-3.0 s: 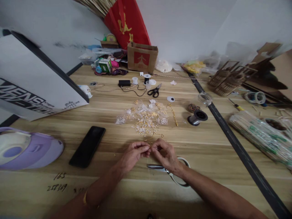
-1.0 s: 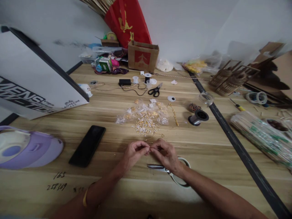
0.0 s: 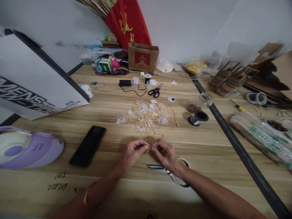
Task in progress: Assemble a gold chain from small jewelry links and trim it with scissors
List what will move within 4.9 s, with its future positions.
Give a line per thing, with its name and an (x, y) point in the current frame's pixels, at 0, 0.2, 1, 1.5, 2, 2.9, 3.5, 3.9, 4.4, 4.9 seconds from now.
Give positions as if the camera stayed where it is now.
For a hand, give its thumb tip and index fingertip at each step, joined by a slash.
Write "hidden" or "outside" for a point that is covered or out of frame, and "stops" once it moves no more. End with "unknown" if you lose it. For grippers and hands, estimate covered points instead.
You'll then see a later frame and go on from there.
left hand: (149, 147)/(149, 147) (150, 147)/(149, 147) (149, 148)/(148, 149) (150, 149)/(149, 149) (150, 148)/(149, 150) (149, 150)/(149, 151) (146, 153)/(149, 155) (147, 152)/(149, 154) (149, 153)/(151, 155) (150, 151)/(150, 152)

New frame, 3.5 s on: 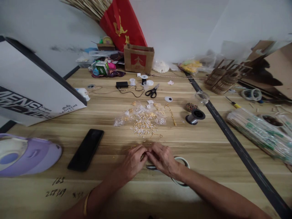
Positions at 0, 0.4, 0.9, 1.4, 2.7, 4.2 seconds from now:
left hand: (144, 154)/(148, 156) (145, 153)/(147, 155) (147, 153)/(149, 155) (148, 152)/(148, 152) (149, 152)/(149, 153) (148, 148)/(147, 148)
right hand: (149, 154)/(149, 155) (149, 153)/(149, 155) (152, 150)/(151, 152) (149, 150)/(148, 150) (151, 147)/(149, 147) (149, 149)/(149, 149)

